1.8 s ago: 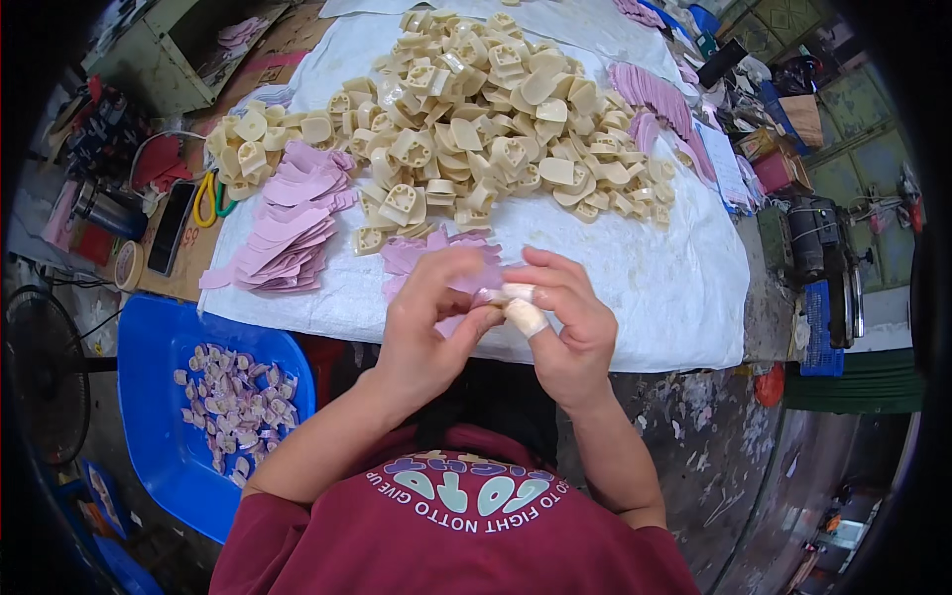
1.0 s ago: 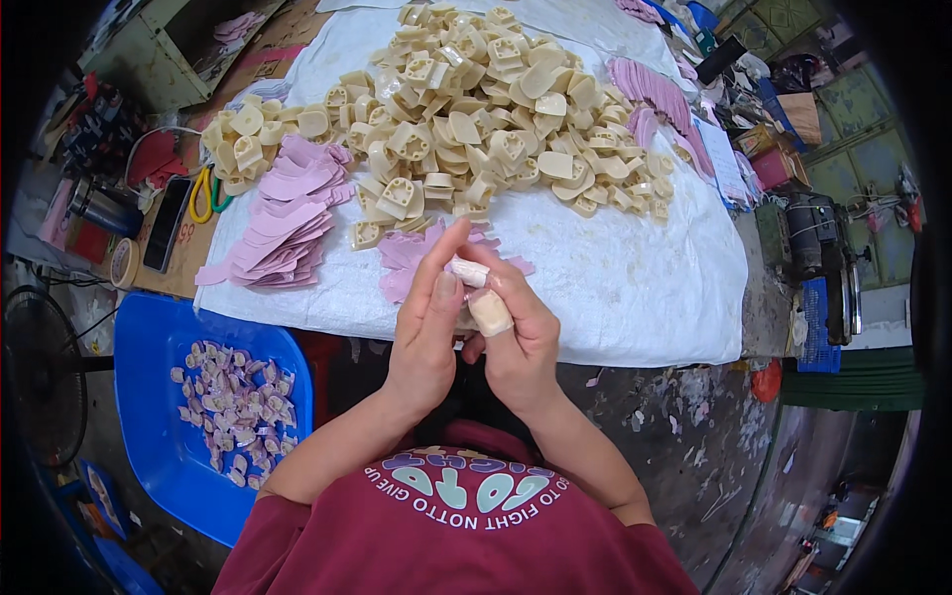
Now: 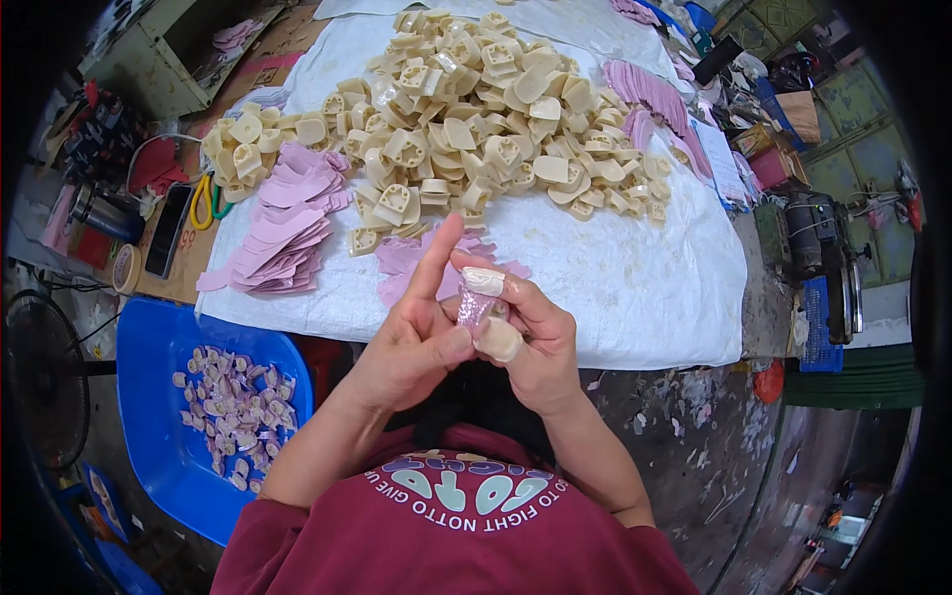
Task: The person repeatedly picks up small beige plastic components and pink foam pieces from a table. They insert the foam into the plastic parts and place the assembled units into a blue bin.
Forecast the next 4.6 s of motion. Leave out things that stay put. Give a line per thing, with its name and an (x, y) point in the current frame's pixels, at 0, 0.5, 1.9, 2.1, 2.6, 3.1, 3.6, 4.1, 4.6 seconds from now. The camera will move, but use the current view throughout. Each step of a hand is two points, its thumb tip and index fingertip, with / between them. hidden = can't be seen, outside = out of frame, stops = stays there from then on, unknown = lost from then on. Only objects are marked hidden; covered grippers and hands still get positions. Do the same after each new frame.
beige plastic piece with pink covering: (479, 308) (506, 334) (480, 364) (495, 354) (494, 342) (498, 323) (487, 296) (494, 284) (484, 310)
left hand: (471, 339)/(449, 226) (481, 334)/(537, 279) (473, 350)/(478, 336) (486, 350)/(488, 332) (487, 334)/(475, 322) (494, 329)/(479, 318) (481, 296)/(465, 286) (486, 297)/(466, 238) (470, 288)/(508, 279)
right hand: (477, 337)/(470, 270) (525, 309)/(500, 304) (497, 355)/(489, 349) (511, 340)/(502, 336) (518, 328)/(503, 324) (522, 312)/(506, 297) (518, 293)/(500, 266) (510, 303)/(485, 302) (488, 323)/(467, 337)

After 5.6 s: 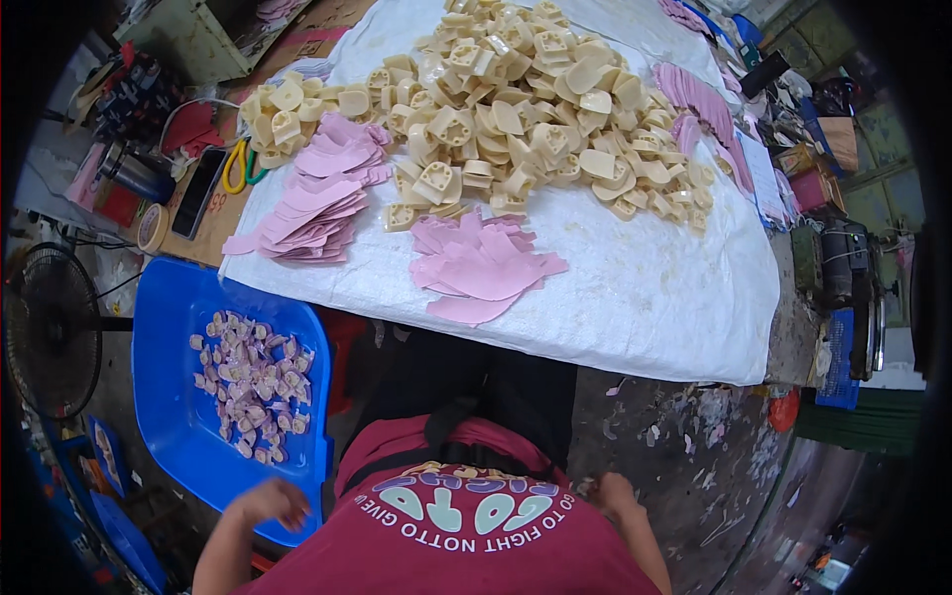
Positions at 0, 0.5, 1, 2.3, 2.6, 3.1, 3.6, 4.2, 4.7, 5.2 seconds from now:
beige plastic heel piece: (597, 164) (597, 164) (597, 164) (597, 164) (597, 164) (611, 173) (457, 295) (503, 299) (533, 299) (536, 304)
pink curved strip: hidden hidden hidden (584, 268) (504, 260) (486, 245) (484, 227) (480, 238) (502, 267) (513, 271)
left hand: (295, 509)/(306, 510) (344, 453)/(354, 446) (338, 417)/(346, 415) (477, 293)/(488, 278) (480, 251)/(503, 248) (449, 229)/(481, 217) (458, 220)/(491, 206) (450, 225)/(474, 212) (475, 246)/(517, 236) (490, 253)/(533, 242)
right hand: (589, 485)/(592, 477) (590, 425)/(590, 409) (526, 329)/(534, 309) (580, 272)/(581, 267) (552, 270)/(555, 241) (608, 210)/(604, 186) (470, 344)/(478, 286) (504, 324)/(502, 287) (545, 316)/(570, 305) (550, 319)/(574, 303)

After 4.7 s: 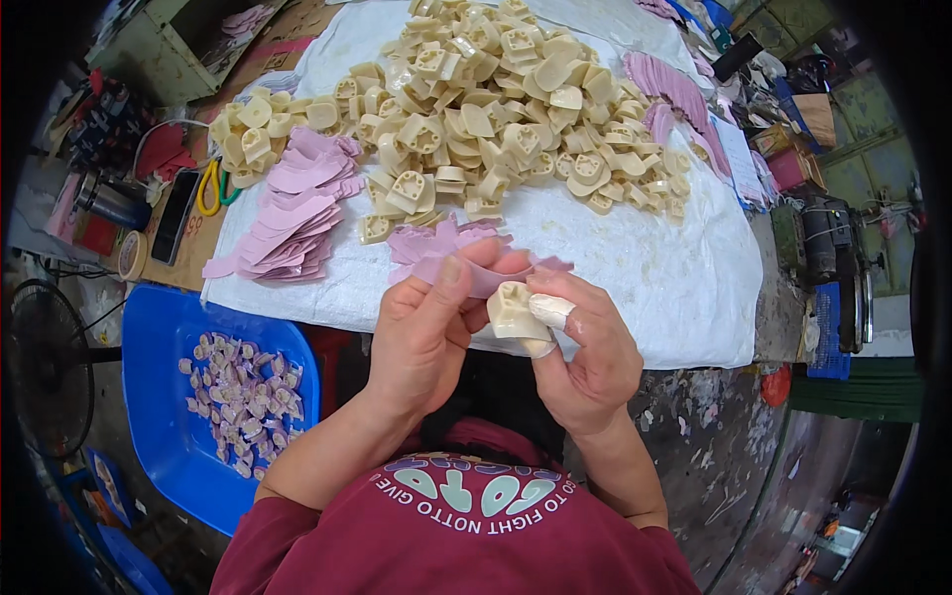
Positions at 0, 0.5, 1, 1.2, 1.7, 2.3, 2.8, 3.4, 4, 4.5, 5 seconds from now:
beige plastic heel piece: (515, 311) (518, 316) (520, 316) (521, 309) (513, 302) (498, 317) (513, 299) (494, 314) (513, 314) stops
pink curved strip: (482, 277) (493, 281) (497, 278) (498, 279) (501, 290) (483, 318) (501, 287) (528, 304) (519, 301) (515, 303) (511, 305)
left hand: (454, 259)/(495, 243) (469, 265)/(512, 248) (461, 263)/(511, 248) (474, 268)/(517, 250) (479, 294)/(499, 282) (490, 310)/(493, 309) (497, 297)/(498, 290) (483, 338)/(480, 318) (496, 334)/(507, 324) (500, 312)/(496, 302) (503, 322)/(501, 311)
right hand: (529, 322)/(553, 310) (533, 324)/(557, 308) (531, 326)/(557, 315) (535, 319)/(558, 314) (525, 325)/(532, 311) (505, 327)/(519, 314) (500, 310)/(524, 305) (543, 339)/(572, 261) (545, 335)/(533, 303) (542, 320)/(527, 301) (527, 329)/(532, 312)

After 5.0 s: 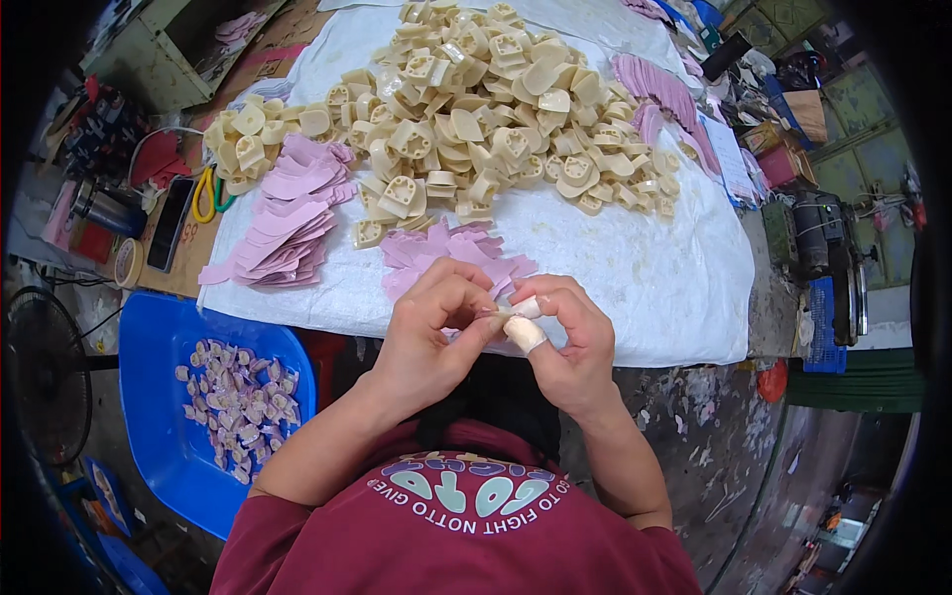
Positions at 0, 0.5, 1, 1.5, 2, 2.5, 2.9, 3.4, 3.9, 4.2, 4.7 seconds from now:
beige plastic heel piece: (504, 312) (476, 300) (480, 316) (471, 307) (496, 314) (487, 329) (494, 331) (500, 316) (501, 293) (494, 291) (504, 285)
pink curved strip: (503, 305) (464, 327) (472, 316) (480, 306) (476, 304) (501, 337) (484, 345) (495, 336) (503, 311) (497, 309) (505, 270)
left hand: (495, 322)/(493, 311) (448, 275)/(487, 258) (471, 282)/(471, 227) (467, 268)/(473, 229) (481, 304)/(470, 237) (488, 365)/(488, 237) (471, 355)/(501, 286) (503, 336)/(497, 292) (518, 311)/(489, 280) (514, 305)/(484, 276) (491, 305)/(476, 244)
right hand: (518, 329)/(524, 312) (500, 326)/(509, 289) (488, 306)/(465, 271) (469, 332)/(474, 276) (495, 342)/(491, 274) (518, 305)/(489, 277) (522, 313)/(505, 307) (530, 298)/(514, 284) (539, 277)/(516, 259) (526, 287)/(508, 259) (525, 293)/(492, 297)

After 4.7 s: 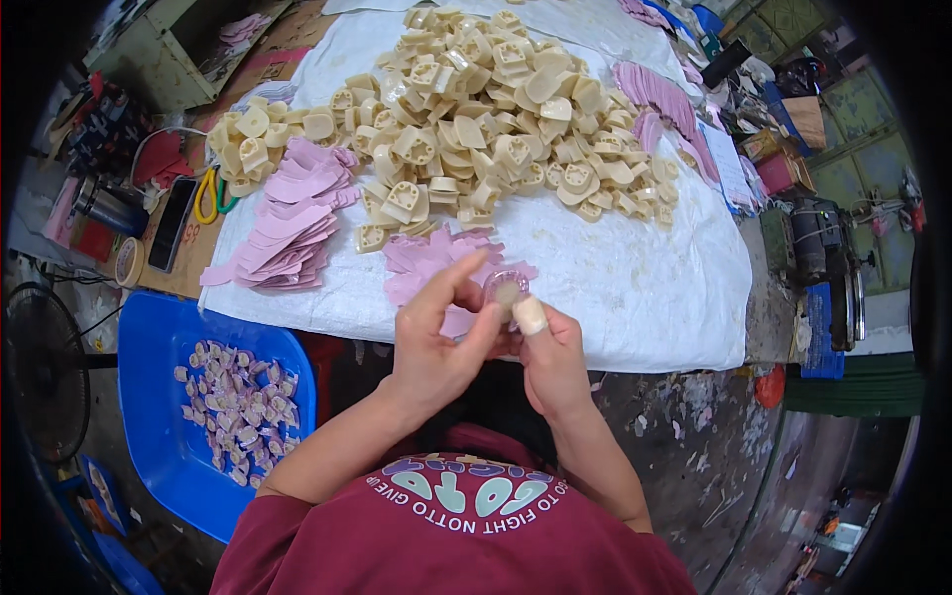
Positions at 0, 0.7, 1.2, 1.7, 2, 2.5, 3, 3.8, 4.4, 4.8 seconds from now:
beige plastic heel piece: (506, 292) (278, 369) hidden hidden hidden hidden hidden hidden hidden hidden
pink curved strip: hidden hidden (457, 284) (455, 290) (441, 257) (516, 177) (543, 166) (577, 265) (557, 259) (507, 231)
beige plastic heel piece: hidden hidden hidden hidden hidden hidden (533, 211) (512, 328) (525, 352) (485, 310)
beige plastic heel piece: hidden hidden hidden hidden hidden (589, 225) (600, 230) (622, 239) (622, 239) (609, 238)
left hand: (493, 312)/(479, 251) (251, 340)/(284, 341) (426, 359)/(426, 337) (469, 304)/(464, 271) (413, 241)/(433, 230) (499, 164)/(513, 161) (516, 153)/(536, 158) (535, 244)/(551, 274) (516, 249)/(544, 290) (465, 223)/(498, 289)
right hand: (527, 300)/(493, 304) (426, 352)/(429, 348) (479, 295)/(477, 286) (499, 300)/(497, 287) (522, 168)/(524, 138) (591, 236)/(600, 212) (607, 256)/(619, 227) (528, 347)/(523, 303) (525, 364)/(531, 313) (602, 251)/(610, 236)

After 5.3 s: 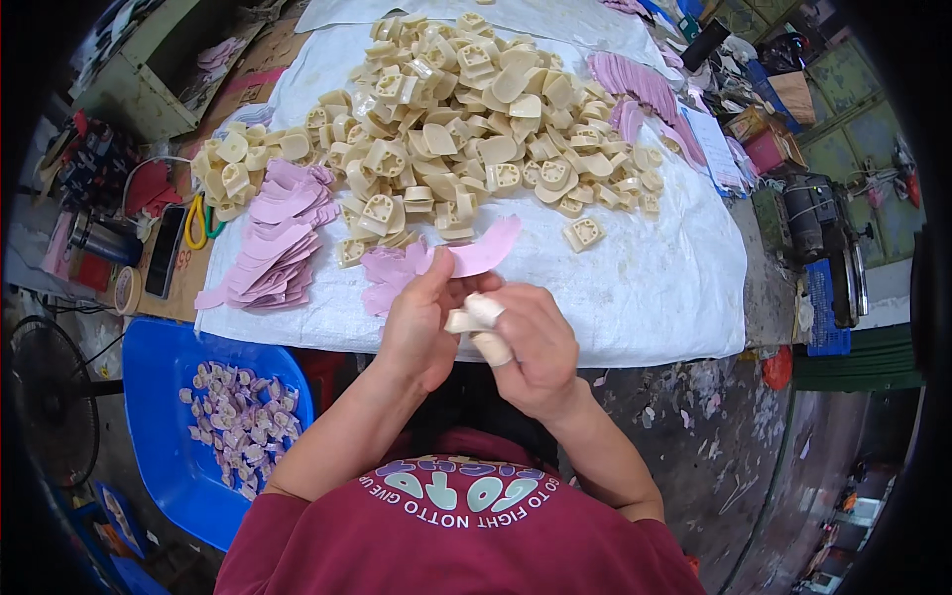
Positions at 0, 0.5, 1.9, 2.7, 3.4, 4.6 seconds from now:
pink curved strip: (476, 254) (438, 274) (473, 292) (472, 324) (478, 310) (503, 316)
beige plastic heel piece: (466, 320) (493, 307) (481, 302) (483, 322) (489, 315) (496, 308)
left hand: (441, 247)/(481, 255) (411, 254)/(441, 242) (465, 306)/(479, 297) (465, 313)/(481, 309) (478, 314)/(481, 312) (477, 324)/(485, 315)
right hand: (474, 344)/(470, 312) (499, 322)/(510, 295) (502, 321)/(500, 305) (494, 327)/(496, 316) (489, 329)/(500, 321) (515, 334)/(513, 303)

